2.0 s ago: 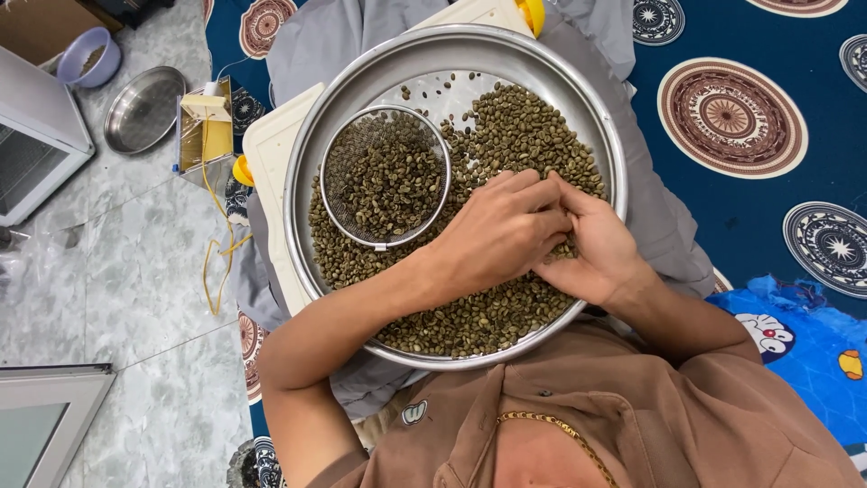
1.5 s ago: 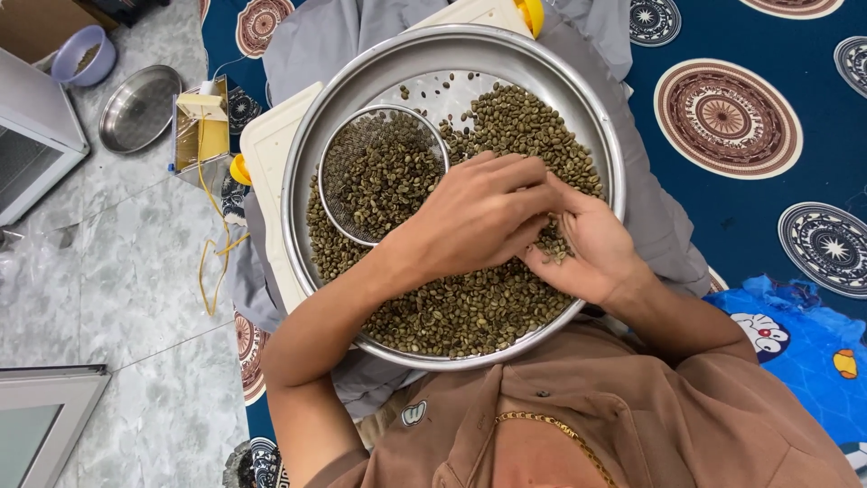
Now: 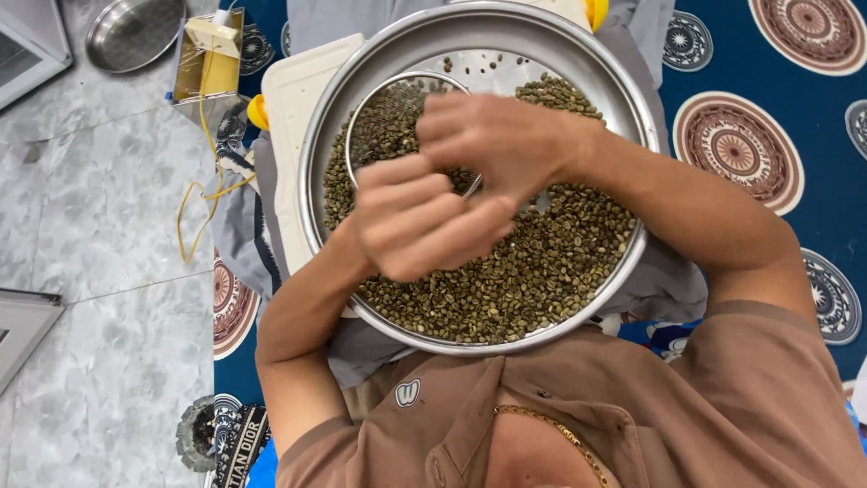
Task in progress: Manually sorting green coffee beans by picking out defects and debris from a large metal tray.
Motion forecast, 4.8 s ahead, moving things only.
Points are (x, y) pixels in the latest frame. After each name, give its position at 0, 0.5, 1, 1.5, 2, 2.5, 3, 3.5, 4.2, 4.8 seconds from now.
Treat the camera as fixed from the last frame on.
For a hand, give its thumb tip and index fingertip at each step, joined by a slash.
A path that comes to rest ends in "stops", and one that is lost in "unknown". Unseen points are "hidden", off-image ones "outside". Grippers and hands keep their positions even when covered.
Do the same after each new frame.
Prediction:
small round metal mesh sieve with beans: (410, 138) (425, 99) (418, 125) (418, 136) (431, 98) (420, 150) stops
handful of green coffee beans: hidden hidden hidden hidden (555, 180) (554, 209) (565, 222) (570, 219) (576, 225) (573, 231)
left hand: (509, 214)/(510, 207) (464, 180)/(469, 176) (486, 211)/(488, 216) (472, 198)/(455, 165) (438, 153)/(454, 148) (527, 168)/(530, 167) (538, 190)/(542, 186) (577, 243)/(571, 234) (567, 239)/(569, 241) (549, 216)/(554, 211)
right hand: (438, 196)/(444, 174) (456, 157)/(487, 139) (543, 221)/(533, 201) (520, 236)/(517, 216) (536, 142)/(516, 163) (583, 159)/(533, 160) (600, 175)/(552, 171) (596, 179)/(553, 166) (631, 169)/(540, 164) (638, 170)/(550, 164)

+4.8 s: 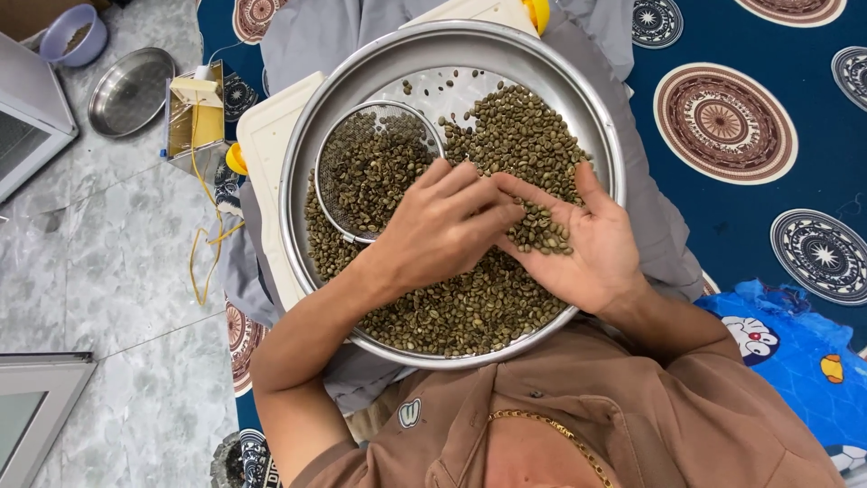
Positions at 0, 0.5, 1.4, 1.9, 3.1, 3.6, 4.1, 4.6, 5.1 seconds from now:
handful of green coffee beans: (539, 229) (548, 233) (551, 235) (542, 232) (545, 235) (549, 238) (556, 247) stops
left hand: (511, 218)/(515, 212) (539, 234)/(528, 229) (541, 234)/(531, 230) (519, 236)/(514, 230) (527, 234)/(524, 226) (528, 234)/(525, 230) (548, 227)/(551, 221) (560, 227)/(564, 217) (549, 244)/(548, 239)
right hand: (594, 159)/(504, 167) (598, 160)/(498, 173) (586, 165)/(495, 176) (587, 168)/(502, 177) (572, 173)/(497, 184) (571, 172)/(505, 179) (576, 169)/(537, 192) (565, 164)/(547, 195) (576, 166)/(544, 197)

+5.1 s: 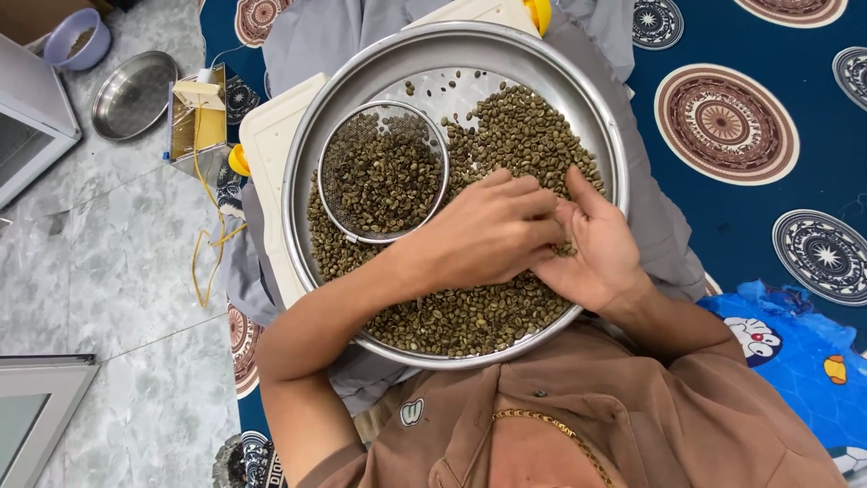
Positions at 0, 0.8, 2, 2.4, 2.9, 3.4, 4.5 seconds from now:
handful of green coffee beans: (564, 245) (558, 240) (558, 238) (555, 236) (551, 234) (545, 232) (551, 240)
left hand: (553, 242)/(552, 237) (544, 254)/(539, 248) (537, 272)/(537, 255) (565, 246)/(556, 236) (539, 241)/(536, 239) (527, 264)/(527, 257) (542, 234)/(542, 228)
right hand: (579, 164)/(547, 195) (572, 167)/(512, 184) (568, 167)/(530, 194) (567, 164)/(556, 206) (571, 170)/(507, 183) (571, 165)/(501, 182) (579, 163)/(525, 186)

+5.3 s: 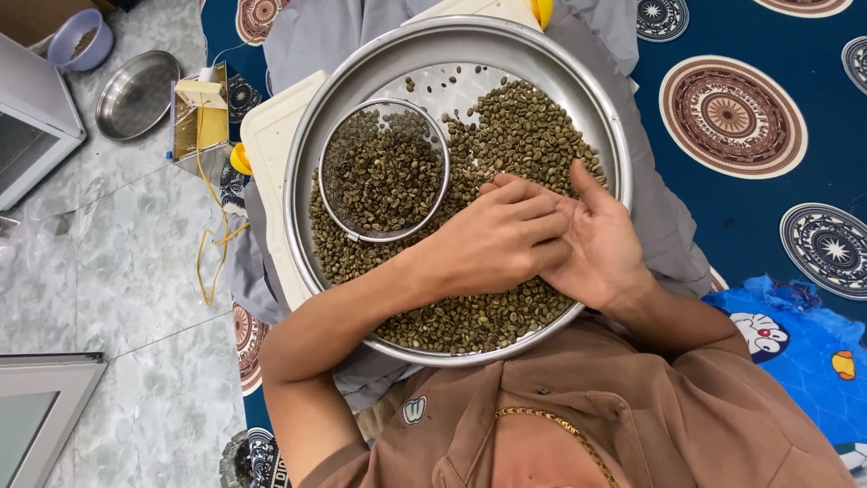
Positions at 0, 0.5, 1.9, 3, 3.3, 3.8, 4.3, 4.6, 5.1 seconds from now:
handful of green coffee beans: (552, 231) (551, 228) (549, 228) (555, 244) (554, 239) (561, 255) (566, 253) (561, 252) (552, 243)
left hand: (558, 245)/(556, 247) (548, 240)/(536, 230) (538, 231)/(536, 222) (557, 203)/(547, 201) (530, 241)/(524, 238) (569, 223)/(560, 227) (569, 213)/(563, 222) (559, 213)/(551, 215) (532, 222)/(531, 219)
right hand: (575, 162)/(499, 177) (581, 159)/(513, 174) (578, 169)/(512, 172) (590, 161)/(546, 198) (587, 159)/(518, 191) (574, 170)/(546, 188) (570, 171)/(550, 187) (581, 166)/(536, 184) (585, 163)/(508, 187)

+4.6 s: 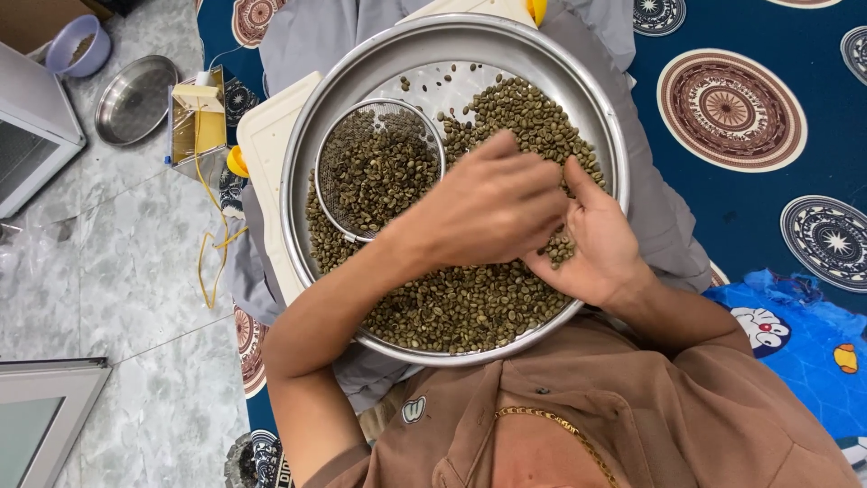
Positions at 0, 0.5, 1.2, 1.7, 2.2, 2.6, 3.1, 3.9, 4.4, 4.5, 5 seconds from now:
left hand: (554, 208)/(546, 210) (527, 218)/(526, 214) (558, 235)/(547, 228) (542, 237)/(531, 231) (538, 243)/(530, 235) (537, 231)/(530, 225) (535, 215)/(535, 215) (545, 233)/(538, 232) (541, 224)/(538, 217) (539, 225)/(538, 217) (554, 231)/(547, 228)
right hand: (577, 159)/(531, 179) (581, 156)/(503, 182) (579, 161)/(520, 185) (582, 155)/(501, 175) (579, 160)/(510, 181) (583, 155)/(508, 179) (578, 160)/(517, 184) (571, 165)/(513, 181) (573, 166)/(541, 190) (574, 166)/(540, 192) (585, 158)/(529, 195)

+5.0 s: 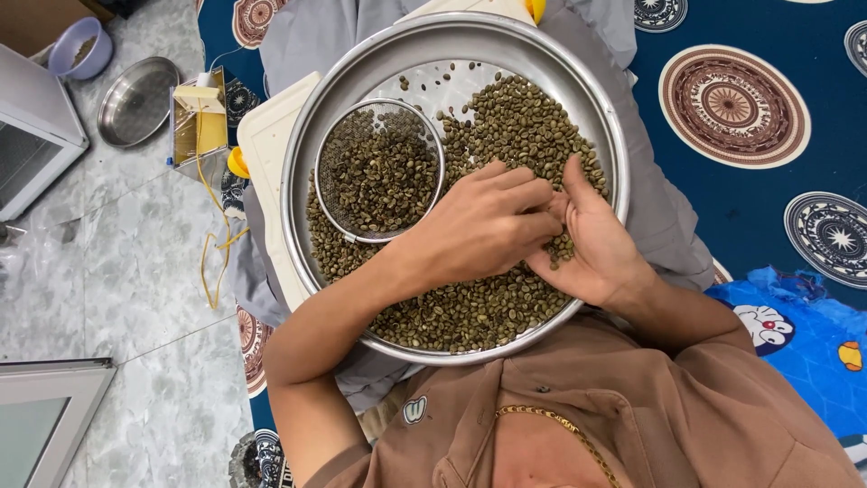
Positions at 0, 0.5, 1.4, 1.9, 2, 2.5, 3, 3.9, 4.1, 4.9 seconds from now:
handful of green coffee beans: (559, 245) (560, 249) (565, 245) (562, 241) (562, 241) (546, 232) (550, 232) (558, 240) (557, 238) (544, 227)
left hand: (553, 230)/(546, 227) (553, 230)/(548, 226) (556, 227)/(549, 219) (545, 227)/(536, 233) (542, 226)/(539, 233) (518, 197)/(525, 199) (541, 238)/(524, 214) (541, 218)/(544, 214) (539, 216)/(541, 210) (505, 201)/(508, 193)
right hand: (584, 157)/(528, 195) (567, 164)/(563, 196) (569, 166)/(539, 195) (566, 169)/(543, 189) (565, 169)/(542, 187) (569, 159)/(528, 190) (573, 160)/(514, 181) (574, 160)/(520, 176) (573, 157)/(526, 185) (582, 150)/(504, 171)

